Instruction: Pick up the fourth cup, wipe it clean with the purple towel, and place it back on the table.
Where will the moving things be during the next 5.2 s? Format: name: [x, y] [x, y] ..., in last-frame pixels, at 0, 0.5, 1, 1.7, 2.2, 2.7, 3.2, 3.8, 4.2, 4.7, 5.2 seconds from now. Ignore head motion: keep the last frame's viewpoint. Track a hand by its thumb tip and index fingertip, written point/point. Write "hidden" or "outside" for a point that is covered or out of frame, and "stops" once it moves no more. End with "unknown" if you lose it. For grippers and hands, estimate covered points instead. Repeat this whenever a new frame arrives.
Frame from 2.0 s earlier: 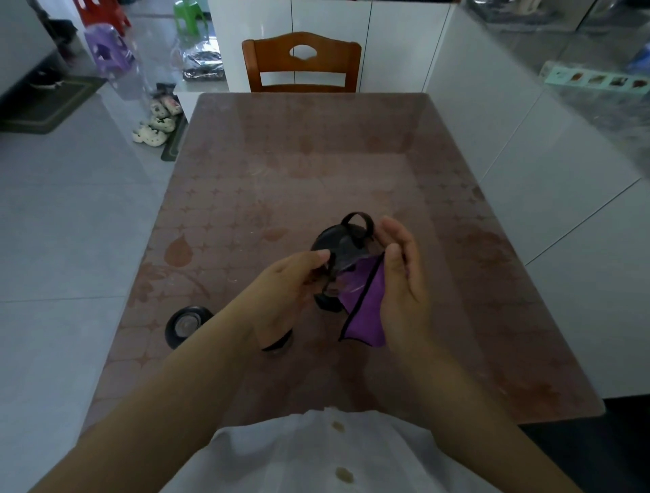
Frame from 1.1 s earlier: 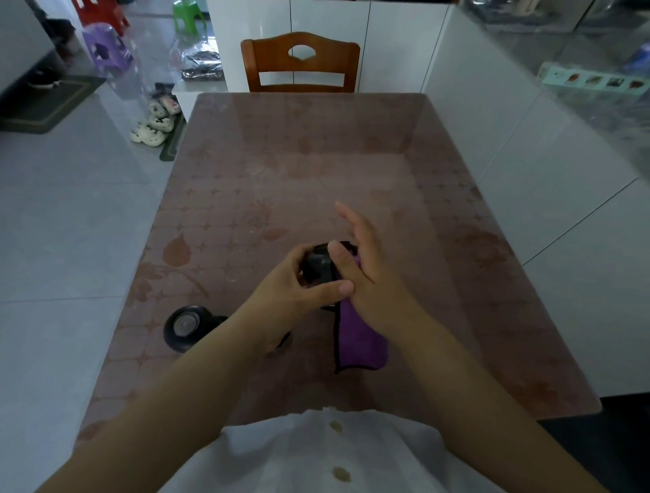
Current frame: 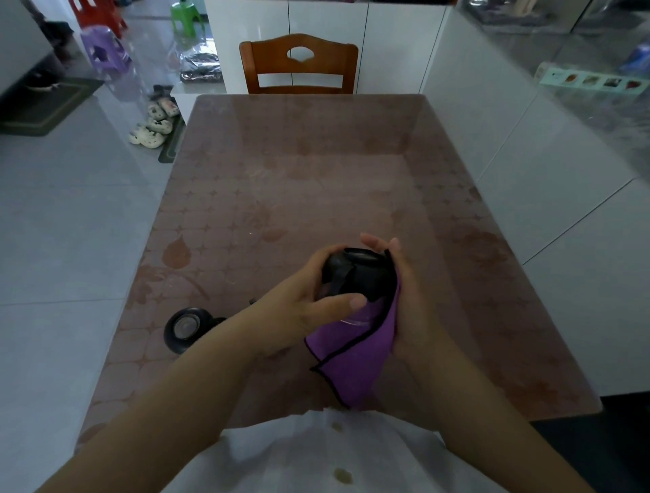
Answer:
black and glass cup with handle: [353, 282] [353, 275] [344, 278] [349, 277] [340, 269] [337, 283] [348, 290] [368, 288] [364, 276] [342, 286] [339, 288]
purple towel with black trim: [355, 346] [361, 331] [384, 320] [363, 336] [348, 330] [369, 329] [391, 318] [384, 356] [376, 338] [377, 320] [369, 340]
left hand: [372, 298]/[361, 251] [382, 299]/[350, 241] [365, 304]/[343, 247] [362, 311]/[346, 241] [368, 301]/[324, 214] [362, 329]/[326, 210] [371, 333]/[332, 210] [390, 340]/[350, 214] [384, 321]/[360, 252] [374, 325]/[345, 263] [365, 323]/[343, 262]
right hand: [388, 244]/[356, 240] [386, 237]/[384, 218] [386, 232]/[389, 195] [384, 242]/[354, 236] [382, 242]/[378, 218] [353, 239]/[349, 202] [357, 241]/[357, 192] [391, 244]/[364, 228] [390, 242]/[377, 221] [334, 259]/[360, 195] [356, 259]/[372, 199]

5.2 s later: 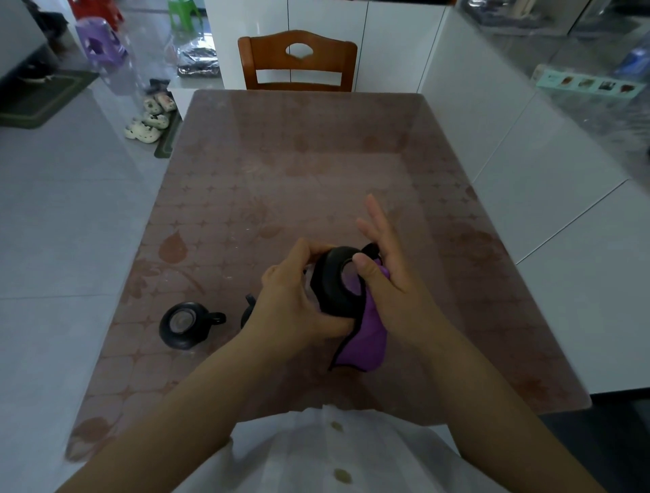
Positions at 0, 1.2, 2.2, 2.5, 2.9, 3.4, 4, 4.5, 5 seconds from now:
black and glass cup with handle: [336, 282] [355, 282] [340, 295] [327, 297] [334, 319] [346, 288] [339, 283] [340, 297] [351, 272]
purple towel with black trim: [366, 333] [396, 327] [371, 358] [391, 354] [366, 399] [369, 354] [356, 340] [362, 354] [369, 328]
left hand: [362, 317]/[340, 257] [378, 321]/[354, 256] [368, 331]/[344, 264] [346, 331]/[333, 263] [346, 366]/[353, 270] [365, 308]/[356, 265] [355, 314]/[327, 234] [356, 328]/[335, 242] [369, 306]/[340, 243]
right hand: [354, 253]/[370, 194] [397, 222]/[391, 188] [362, 273]/[364, 232] [393, 277]/[388, 225] [360, 304]/[343, 239] [371, 262]/[367, 239] [379, 251]/[373, 231] [354, 247]/[337, 244] [379, 235]/[357, 238]

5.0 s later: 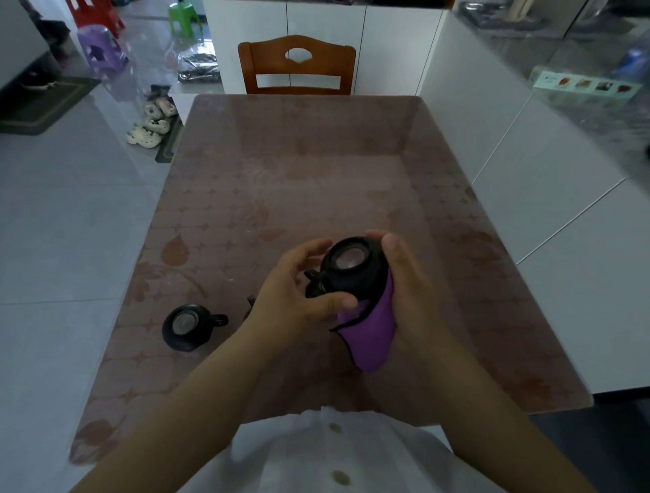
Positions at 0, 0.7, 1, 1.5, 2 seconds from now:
black and glass cup with handle: [351, 271] [336, 282] [335, 294] [246, 266] [277, 267]
purple towel with black trim: [370, 327] [378, 327] [356, 348] [366, 367] [355, 368]
left hand: [369, 305]/[340, 244] [364, 320]/[338, 252] [353, 330]/[341, 258] [269, 278]/[239, 247] [290, 279]/[267, 248]
right hand: [379, 234]/[357, 238] [386, 241]/[382, 224] [361, 253]/[342, 244] [396, 310]/[396, 306] [346, 328]/[359, 317]

